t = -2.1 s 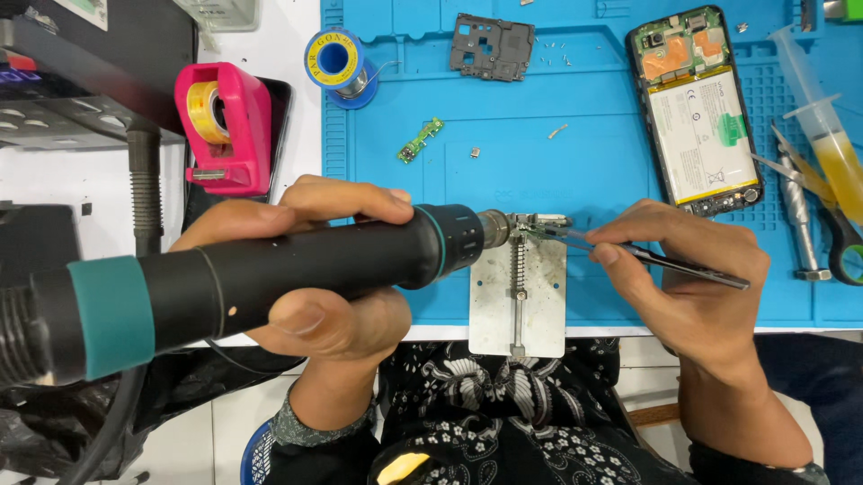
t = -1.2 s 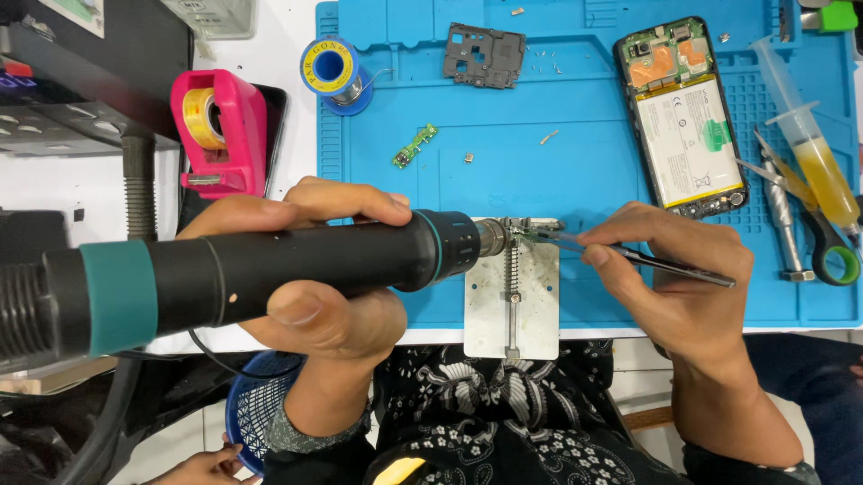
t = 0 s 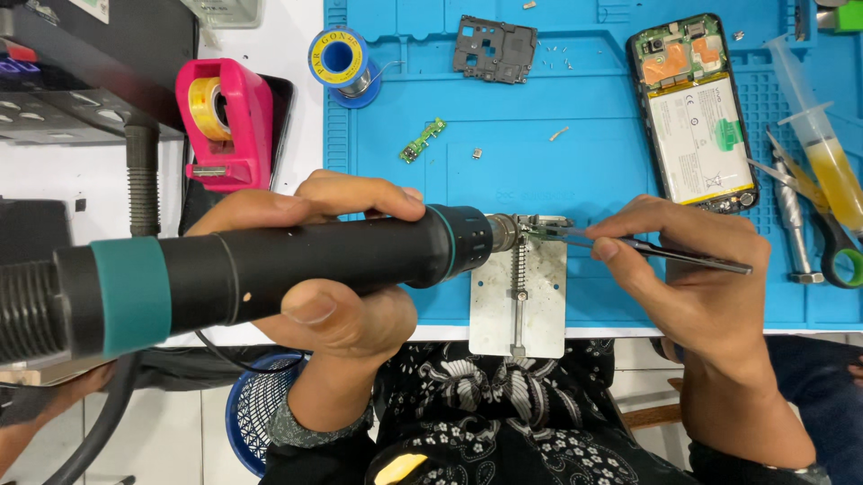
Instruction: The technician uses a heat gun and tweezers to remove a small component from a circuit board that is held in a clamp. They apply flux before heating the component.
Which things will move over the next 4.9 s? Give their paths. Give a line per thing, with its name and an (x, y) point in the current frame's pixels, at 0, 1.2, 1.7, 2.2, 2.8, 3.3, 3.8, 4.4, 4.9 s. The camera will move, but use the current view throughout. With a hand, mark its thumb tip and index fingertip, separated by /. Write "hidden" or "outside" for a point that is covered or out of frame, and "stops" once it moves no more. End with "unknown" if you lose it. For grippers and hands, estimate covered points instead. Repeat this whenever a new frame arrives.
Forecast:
left hand: (307, 312)/(295, 213) (311, 303)/(295, 215) (300, 306)/(290, 210) (311, 299)/(298, 210) (287, 299)/(270, 217) (292, 309)/(280, 212) (293, 301)/(281, 218) (285, 304)/(278, 219) (286, 307)/(275, 216)
right hand: (602, 249)/(597, 246) (597, 250)/(590, 236) (595, 253)/(593, 243) (603, 242)/(600, 236) (608, 243)/(606, 235) (602, 244)/(603, 240) (592, 255)/(595, 248) (598, 256)/(597, 238) (598, 268)/(596, 242)

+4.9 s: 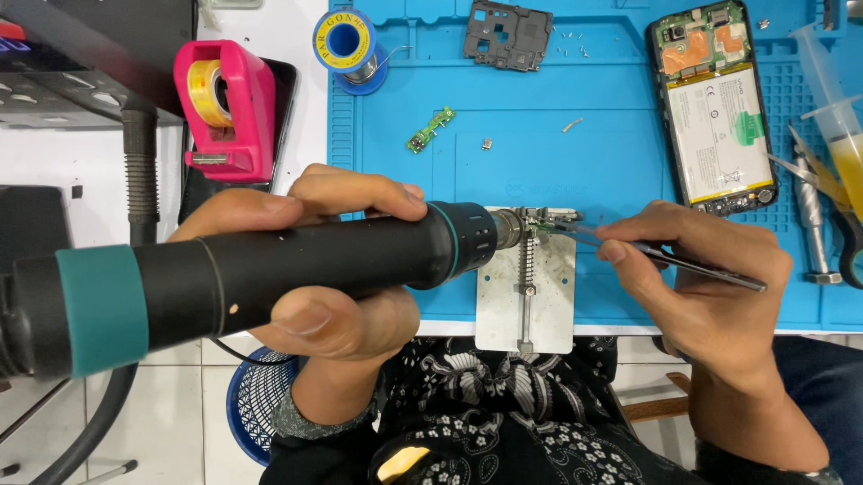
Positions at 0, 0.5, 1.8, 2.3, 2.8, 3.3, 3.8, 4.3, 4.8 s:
black and teal heat gun: (256, 275) (253, 277) (258, 274) (256, 274) (256, 275) (256, 274) (258, 273) (259, 273) (242, 310)
metal tweezers: (654, 252) (660, 247) (658, 255) (658, 242) (667, 245) (655, 246) (648, 245) (655, 249) (746, 265)
left hand: (296, 317)/(281, 214) (298, 324)/(285, 217) (300, 320)/(284, 214) (299, 320)/(285, 213) (294, 318)/(284, 221) (303, 323)/(284, 217) (300, 312)/(286, 218) (301, 309)/(285, 219) (246, 362)/(232, 250)
right hand: (614, 268)/(613, 240) (619, 257)/(621, 230) (614, 255)/(616, 246) (612, 249)/(615, 233) (624, 246)/(621, 231) (613, 242)/(609, 237) (608, 245)/(610, 235) (614, 245)/(613, 235) (730, 255)/(739, 241)

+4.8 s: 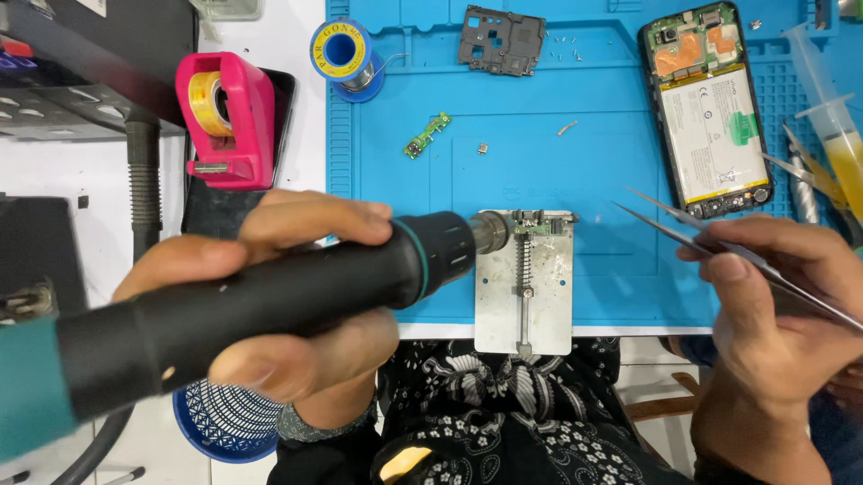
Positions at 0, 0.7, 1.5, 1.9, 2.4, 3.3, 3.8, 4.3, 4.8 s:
black and teal heat gun: (236, 313) (236, 440) (185, 446) (165, 472) outside (271, 450) (281, 452) (291, 454) outside
metal tweezers: (742, 263) (689, 248) (694, 271) stops
metal clamp with small circuit board: (525, 283) (525, 283) (528, 284) (520, 257) (535, 246) stops
yellow flux syringe: (831, 124) (831, 124) (831, 124) (831, 124) (831, 124) (831, 124) (846, 73) (819, 144) (770, 269)
left hand: (238, 361)/(227, 255) (204, 455)/(212, 417) outside/(101, 479) outside/(117, 465) outside/(192, 470) (205, 477)/(197, 451) unknown
right hand: (725, 252)/(733, 239) (661, 285)/(685, 278) (552, 302)/(525, 303) (524, 270)/(552, 268) (553, 189)/(598, 205) (815, 81)/(791, 67) (812, 117)/(861, 106) unknown

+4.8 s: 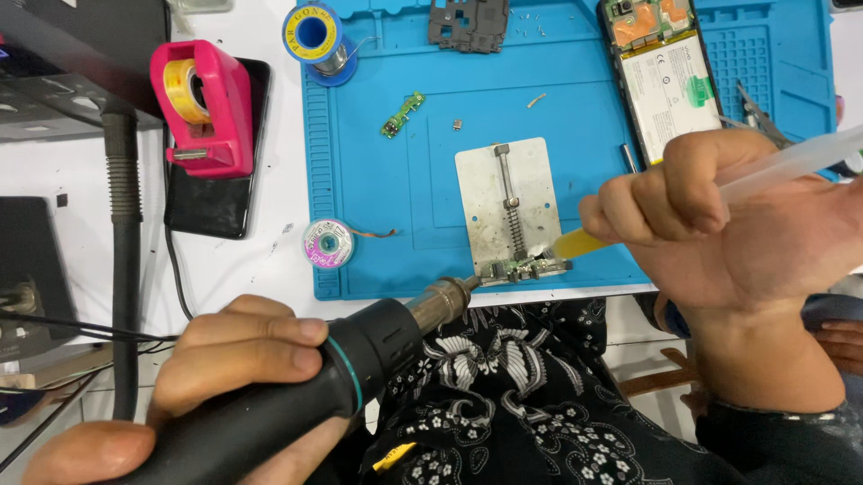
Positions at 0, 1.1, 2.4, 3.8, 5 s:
black and teal heat gun: (263, 415) (270, 397) (269, 394) (334, 357) (275, 404)
yellow flux syringe: (721, 189) (716, 186) (723, 205) outside hidden
left hand: (358, 401)/(175, 428) (373, 395)/(190, 398) (328, 413)/(192, 392) (292, 387)/(266, 335) (298, 436)/(206, 407)
right hand: outside/(714, 232) outside/(703, 234) outside/(706, 253) outside (552, 181)/(525, 186)

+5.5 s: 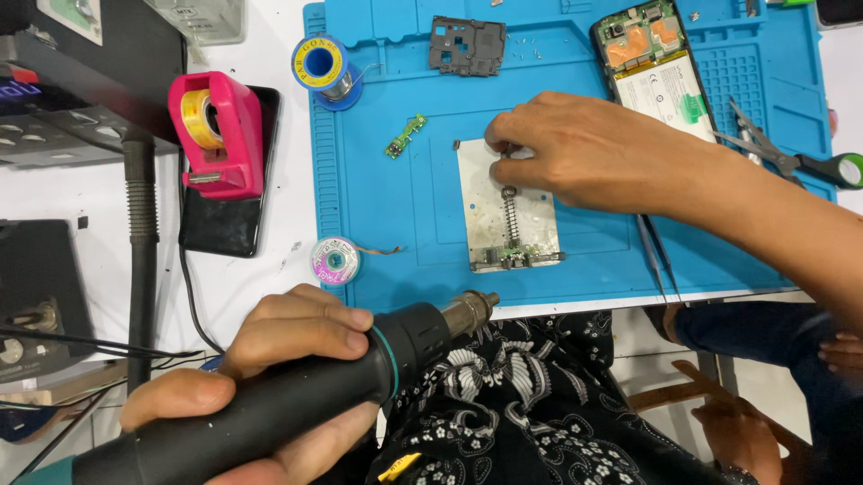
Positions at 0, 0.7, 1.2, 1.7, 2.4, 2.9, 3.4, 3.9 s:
black and teal heat gun: (263, 404) (276, 320) (280, 291) (305, 281) (293, 268) (335, 268) (329, 290) (305, 288)
metal tweezers: (651, 242) (651, 242) (647, 214) (662, 209) (748, 283) (739, 294) (718, 324) hidden
left hand: (321, 435)/(221, 387) (280, 369)/(271, 274) (313, 326)/(293, 248) (333, 321)/(311, 243) (320, 298)/(304, 230) (364, 286)/(341, 241) (419, 291)/(364, 250) (347, 309)/(263, 247)
right hand: (534, 171)/(506, 171) (645, 269)/(661, 192) (691, 262)/(641, 239) (635, 243)/(658, 230) (799, 308)/(792, 302) (747, 344)/(752, 345) (714, 343)/(693, 333) (714, 296)/(713, 305)

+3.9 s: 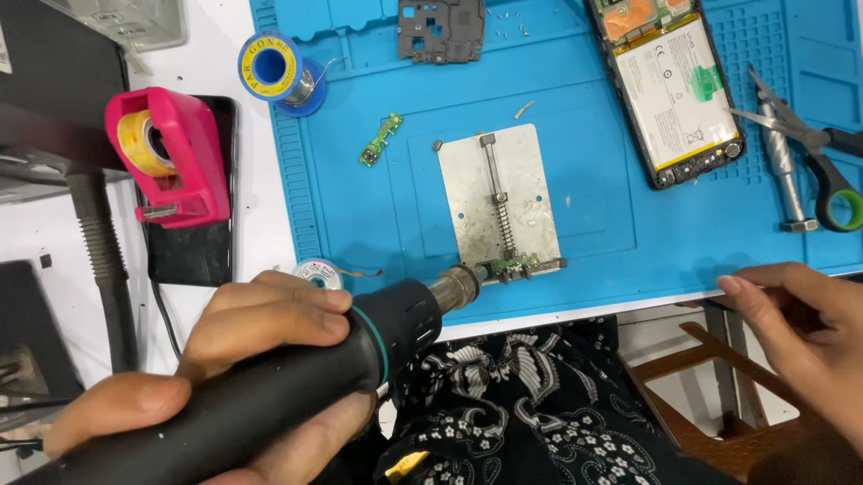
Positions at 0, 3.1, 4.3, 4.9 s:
black and teal heat gun: (243, 411) (354, 420) (286, 408) (285, 414)
metal tweezers: hidden outside (644, 345) (637, 339)
left hand: (304, 413)/(174, 383) (329, 442)/(284, 424) outside/(263, 363) outside/(264, 368)
right hand: (728, 292)/(727, 299) outside (717, 388)/(645, 367) (637, 353)/(674, 346)

